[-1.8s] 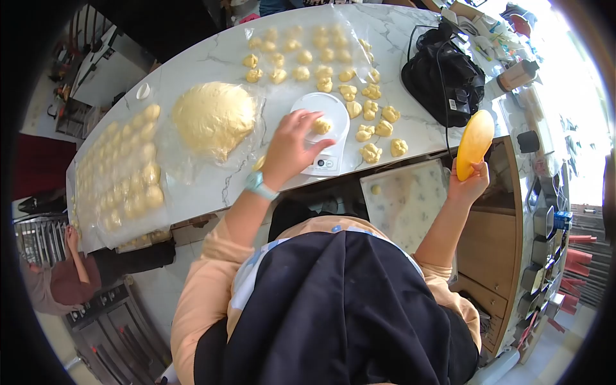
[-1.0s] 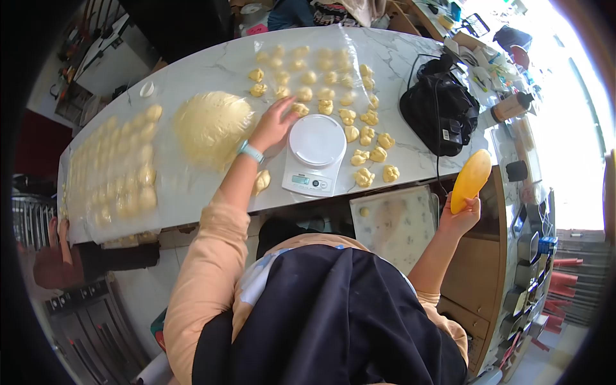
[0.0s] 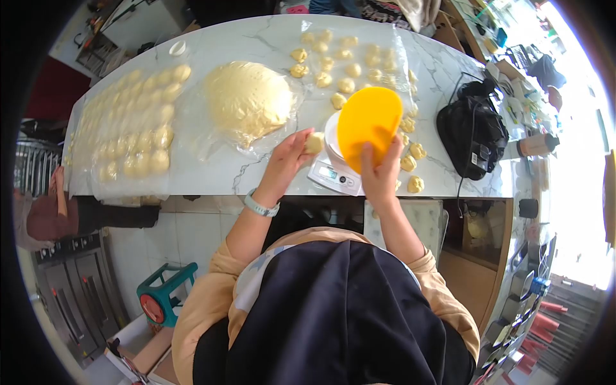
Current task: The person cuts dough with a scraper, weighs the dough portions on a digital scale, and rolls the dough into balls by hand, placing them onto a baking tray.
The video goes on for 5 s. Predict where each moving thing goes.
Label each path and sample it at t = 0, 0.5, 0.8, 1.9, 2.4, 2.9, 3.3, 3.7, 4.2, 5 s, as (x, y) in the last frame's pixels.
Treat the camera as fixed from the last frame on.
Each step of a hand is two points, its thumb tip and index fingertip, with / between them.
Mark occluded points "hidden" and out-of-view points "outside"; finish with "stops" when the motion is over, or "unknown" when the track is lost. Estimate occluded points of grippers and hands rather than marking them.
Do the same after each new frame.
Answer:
orange plastic dough scraper: (370, 128) (431, 159) (406, 140) (420, 128) (294, 147) (304, 144) (423, 143) (452, 166) (444, 158) (283, 151)
small dough portion: (315, 142) (343, 136) stops
left hand: (298, 134)/(312, 130) (289, 174)/(284, 160) (291, 175)/(305, 151) (293, 189)/(289, 163) (277, 180)/(269, 171) (283, 183)/(278, 176) (309, 132)/(318, 127) (290, 173)/(284, 166) (313, 137)/(303, 132) (269, 180)/(263, 171)
right hand: (367, 145)/(384, 131) (428, 171)/(444, 163) (412, 150)/(418, 143) (421, 140)/(432, 130) (308, 162)/(311, 142) (309, 166)/(316, 147) (419, 156)/(434, 149) (448, 176)/(460, 173) (439, 170)/(452, 164) (294, 175)/(298, 155)

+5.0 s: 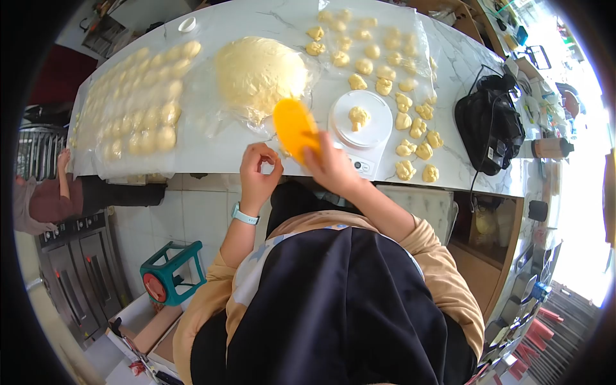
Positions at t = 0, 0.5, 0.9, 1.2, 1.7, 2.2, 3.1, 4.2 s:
orange plastic dough scraper: (296, 130) (448, 141) (457, 156) (457, 156) (464, 166) (286, 131) (446, 145) (462, 152)
small dough portion: (359, 116) (359, 116) (359, 116) (359, 116) (359, 116) (359, 116) (359, 116) (343, 78)
left hand: (280, 159)/(274, 150) (318, 117)/(320, 110) (304, 143)/(300, 140) (358, 119)/(354, 102) (336, 109)/(316, 101) (287, 158)/(279, 155) (337, 122)/(341, 115) (340, 87)/(341, 73)
right hand: (307, 155)/(312, 134) (442, 156)/(456, 150) (453, 168)/(466, 163) (453, 169)/(466, 163) (459, 178)/(470, 173) (305, 150)/(304, 128) (438, 161)/(453, 154) (457, 166)/(470, 160)

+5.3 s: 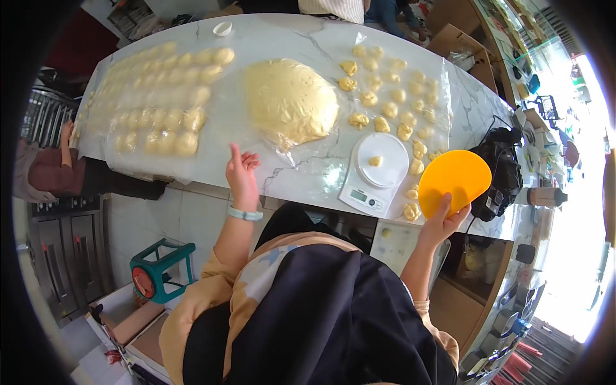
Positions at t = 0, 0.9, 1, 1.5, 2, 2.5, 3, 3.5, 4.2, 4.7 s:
orange plastic dough scraper: (453, 183) (241, 99) (252, 109) (273, 137) (333, 164) (450, 217) (268, 162) (422, 215) (298, 161) (295, 175)
elongated strip of dough: hidden (255, 122) (260, 132) (269, 158) (258, 186) (314, 164) (308, 159) (324, 169) (324, 169) (318, 161)
left hand: (236, 145)/(243, 151) (259, 127)/(250, 117) (269, 152)/(260, 136) (270, 169)/(268, 153) (260, 194)/(273, 176) (312, 195)/(305, 156) (277, 187)/(272, 178) (366, 140)/(378, 149) (291, 192)/(282, 174) (288, 192)/(284, 183)
right hand: (449, 196)/(461, 191) (256, 117)/(251, 103) (266, 119)/(264, 103) (295, 145)/(292, 129) (332, 181)/(341, 173) (433, 228)/(444, 224) (277, 189)/(280, 172) (410, 226)/(425, 225) (307, 185)/(313, 165) (298, 198)/(306, 183)

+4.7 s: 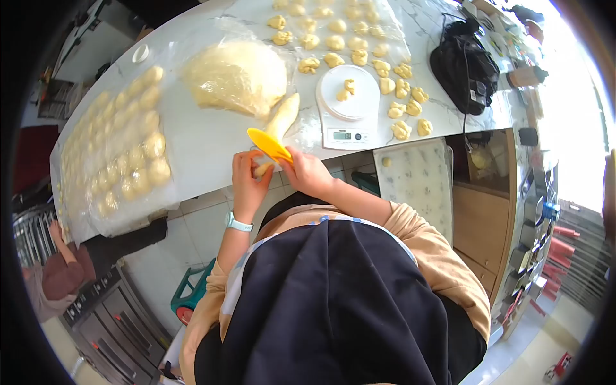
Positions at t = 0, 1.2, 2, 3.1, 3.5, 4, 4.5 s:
orange plastic dough scraper: (269, 145) (453, 116) (453, 124) (427, 122) (438, 129) (441, 122) (464, 141)
small dough portion: (346, 90) (346, 90) (348, 89) (349, 92) (349, 92) (349, 92) (317, 41)
elongated strip of dough: (282, 119) (285, 119) (274, 125) (274, 125) (284, 122) (300, 111) (300, 111)
left hand: (270, 164)/(263, 157) (291, 140)/(282, 119) (349, 96)/(346, 87) (327, 106)/(326, 100) (287, 157)/(279, 150) (322, 124)/(320, 113) (314, 47)/(314, 38)
right hand: (282, 165)/(283, 147) (443, 126)/(458, 124) (442, 136)/(458, 132) (417, 134)/(434, 130) (429, 139)/(444, 136) (432, 133)/(447, 128) (457, 151)/(467, 149)

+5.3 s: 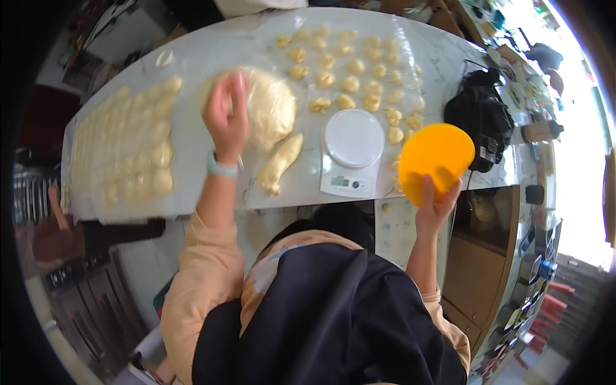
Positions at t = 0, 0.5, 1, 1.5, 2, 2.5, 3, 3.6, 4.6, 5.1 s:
orange plastic dough scraper: (435, 162) (241, 175) (406, 165) (308, 166) (256, 182) (426, 176) (259, 174) (334, 179) (448, 191) (419, 162)
small dough portion: hidden hidden (347, 132) (275, 54) stops
elongated strip of dough: (280, 164) (269, 167) (276, 188) (276, 188) (285, 171) (285, 159) (286, 154) (283, 162) stops
left hand: (245, 85)/(241, 76) (267, 200)/(257, 190) (314, 131)/(330, 131) (274, 196)/(268, 185) (267, 199)/(263, 193) (341, 139)/(339, 123) (271, 193)/(263, 188) (282, 201)/(276, 198) (282, 56)/(278, 41) (286, 172)/(286, 152)
right hand: (424, 177)/(436, 167) (262, 194)/(258, 176) (393, 179)/(412, 173) (309, 194)/(318, 174) (277, 207)/(276, 191) (412, 188)/(430, 184) (280, 198)/(278, 178) (333, 202)/(346, 189) (437, 201)/(452, 198) (410, 177)/(427, 170)

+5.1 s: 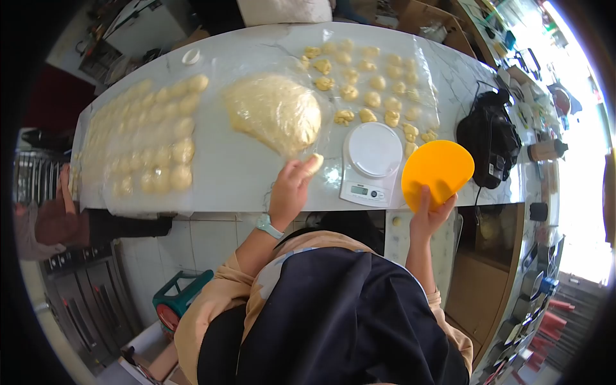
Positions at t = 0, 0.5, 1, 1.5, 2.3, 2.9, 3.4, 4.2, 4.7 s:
orange plastic dough scraper: (436, 174) (405, 168) (426, 174) (353, 134) (233, 119) (229, 125) stops
white digital kitchen scale: (372, 163) (372, 163) (372, 163) (372, 163) (372, 163) (370, 162) (369, 161) (369, 176) (267, 71)
clear plastic sheet: (273, 104) (273, 104) (276, 109) (319, 138) stops
left hand: (310, 177)/(313, 158) (261, 133)/(234, 123) (247, 126)/(237, 114) (278, 128)/(253, 108) (250, 167)/(220, 154) (238, 168)/(223, 158) (237, 169)/(226, 162) (272, 189)/(259, 172) (263, 68)/(268, 65)
right hand: (427, 187)/(443, 182) (397, 182)/(416, 173) (417, 188)/(435, 182) (354, 155)/(366, 137) (247, 141)/(233, 129) (387, 196)/(403, 183) (380, 194)/(404, 175) (365, 214)/(392, 174) (359, 171)/(385, 142)

